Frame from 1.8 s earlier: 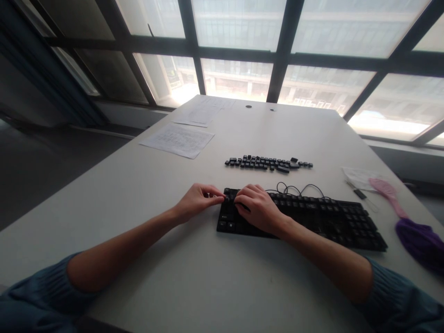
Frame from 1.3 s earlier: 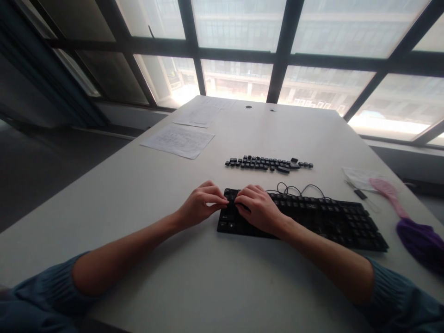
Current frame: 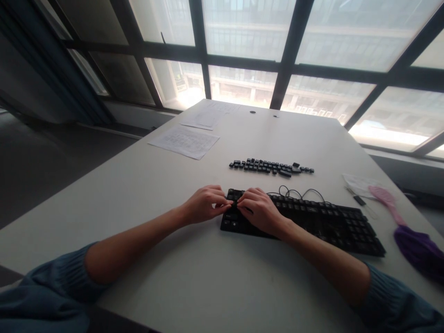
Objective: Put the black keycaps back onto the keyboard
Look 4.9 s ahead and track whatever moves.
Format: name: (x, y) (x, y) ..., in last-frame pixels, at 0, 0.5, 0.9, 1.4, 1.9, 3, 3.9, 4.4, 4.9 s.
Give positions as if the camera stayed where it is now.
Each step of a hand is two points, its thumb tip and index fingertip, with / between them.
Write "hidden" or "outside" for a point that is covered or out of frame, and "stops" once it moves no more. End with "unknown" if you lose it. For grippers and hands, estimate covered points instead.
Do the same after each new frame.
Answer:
left hand: (231, 207)/(228, 211) (231, 206)/(229, 210) (231, 207)/(229, 211) (231, 206)/(228, 211) (230, 205)/(228, 208) (226, 191)/(225, 195) (246, 155)/(246, 154) (249, 160)/(250, 159) (249, 153)/(248, 152)
right hand: (238, 207)/(240, 212) (238, 206)/(240, 213) (238, 205)/(239, 212) (238, 206)/(241, 211) (238, 207)/(242, 212) (242, 201)/(242, 207) (258, 158)/(256, 158) (254, 158)/(252, 160) (253, 154)/(253, 153)

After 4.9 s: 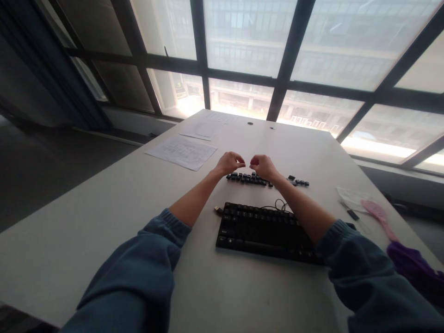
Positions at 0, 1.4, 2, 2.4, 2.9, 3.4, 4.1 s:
black keycap: (245, 165) (243, 221) (244, 221) (244, 221) hidden hidden hidden
black keycap: (250, 166) (246, 223) (247, 222) (247, 222) hidden hidden hidden
left hand: (246, 165)/(245, 164) (243, 222)/(241, 223) (244, 222)/(233, 226) (243, 221)/(233, 226) (232, 200)/(236, 206) (227, 188)/(231, 193) (253, 171)/(255, 170)
right hand: (251, 167)/(250, 166) (246, 223)/(247, 226) (248, 223)/(250, 230) (248, 224)/(249, 228) (255, 214)/(254, 220) (266, 204)/(264, 206) (260, 170)/(259, 170)

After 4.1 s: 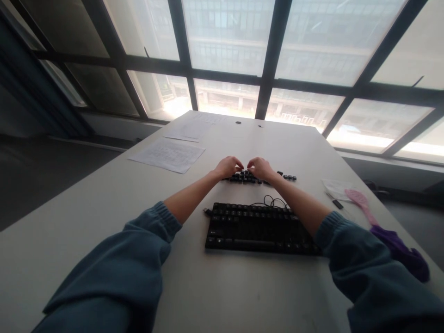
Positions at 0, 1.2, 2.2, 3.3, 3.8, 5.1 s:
black keycap: (243, 170) (243, 208) (245, 220) (245, 223) (244, 219) (245, 219)
black keycap: (248, 170) (254, 208) (248, 220) stops
left hand: (242, 170)/(244, 169) (239, 211)/(244, 207) (241, 221)/(245, 224) (243, 225)/(245, 227) (243, 221)/(244, 221) (244, 221)/(243, 222)
right hand: (249, 169)/(248, 169) (257, 212)/(254, 207) (251, 222)/(249, 224) (250, 221)/(251, 227) stops

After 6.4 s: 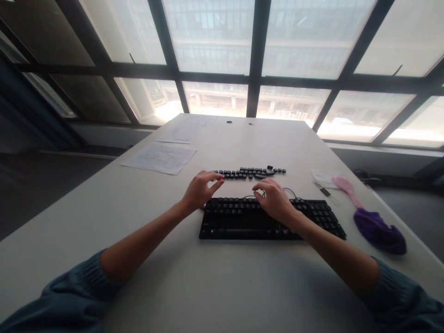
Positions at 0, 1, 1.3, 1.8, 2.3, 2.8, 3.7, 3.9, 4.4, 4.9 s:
black keycap: hidden (240, 166) (235, 171) (245, 210) (247, 212) (247, 212) (246, 212) (246, 211) stops
black keycap: hidden (243, 166) (246, 171) (251, 211) stops
left hand: (223, 181)/(224, 180) (240, 166)/(241, 165) (237, 173)/(237, 172) (246, 213)/(246, 213) (246, 214)/(247, 215) (247, 214)/(247, 216) (246, 214)/(246, 216) (246, 213)/(245, 214) (246, 212)/(246, 215) (245, 210)/(248, 211)
right hand: (256, 191)/(252, 192) (245, 164)/(243, 166) (248, 171)/(246, 173) (253, 213)/(252, 219) (252, 213)/(251, 220) (252, 213)/(252, 220) stops

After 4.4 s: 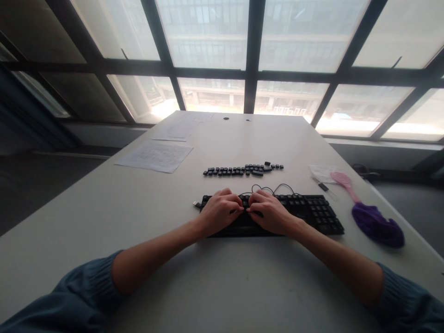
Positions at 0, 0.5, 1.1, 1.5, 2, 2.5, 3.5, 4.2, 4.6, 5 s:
black keycap: hidden hidden hidden hidden hidden hidden (246, 166) (246, 164) (256, 178) (255, 208)
black keycap: hidden hidden hidden hidden hidden hidden (251, 165) (252, 161) (263, 186) (259, 209)
left hand: (243, 210)/(243, 213) (242, 208)/(245, 209) (243, 209)/(244, 211) (243, 209)/(244, 212) (243, 211)/(241, 214) (242, 212)/(241, 214) (245, 165)/(248, 165) (245, 163)/(247, 164) (254, 178)/(257, 179) (255, 211)/(257, 213)
right hand: (249, 212)/(251, 217) (249, 211)/(252, 217) (249, 211)/(251, 217) (249, 211)/(251, 217) (249, 211)/(251, 217) (249, 212)/(251, 217) (253, 163)/(250, 165) (251, 160)/(250, 161) (264, 185)/(263, 187) (259, 210)/(259, 214)

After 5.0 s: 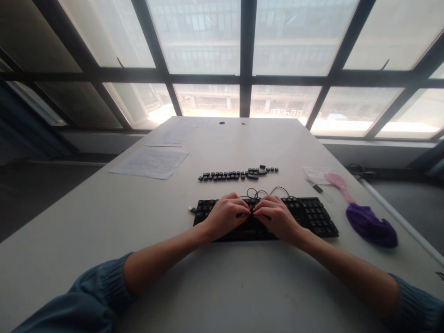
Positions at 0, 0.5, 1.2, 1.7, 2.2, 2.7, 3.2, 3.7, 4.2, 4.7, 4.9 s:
black keycap: hidden hidden hidden hidden hidden hidden (249, 168) (246, 165) (262, 205) (261, 212) (261, 212)
black keycap: hidden hidden hidden hidden hidden hidden (253, 167) (252, 164) (269, 203) (265, 211) (265, 211)
left hand: (249, 216)/(252, 218) (250, 215)/(252, 217) (249, 215)/(247, 219) (249, 215)/(246, 219) (249, 215)/(250, 216) (241, 174)/(242, 174) (248, 168)/(250, 168) (246, 164)/(247, 164) (263, 206)/(264, 207) (262, 214)/(263, 216) (262, 215)/(263, 217)
right hand: (253, 214)/(254, 218) (254, 214)/(254, 219) (255, 213)/(258, 219) (256, 214)/(258, 220) (256, 213)/(257, 218) (267, 175)/(265, 176) (255, 166)/(252, 169) (254, 163)/(252, 165) (270, 204)/(269, 208) (266, 213)/(266, 217) (267, 213)/(267, 218)

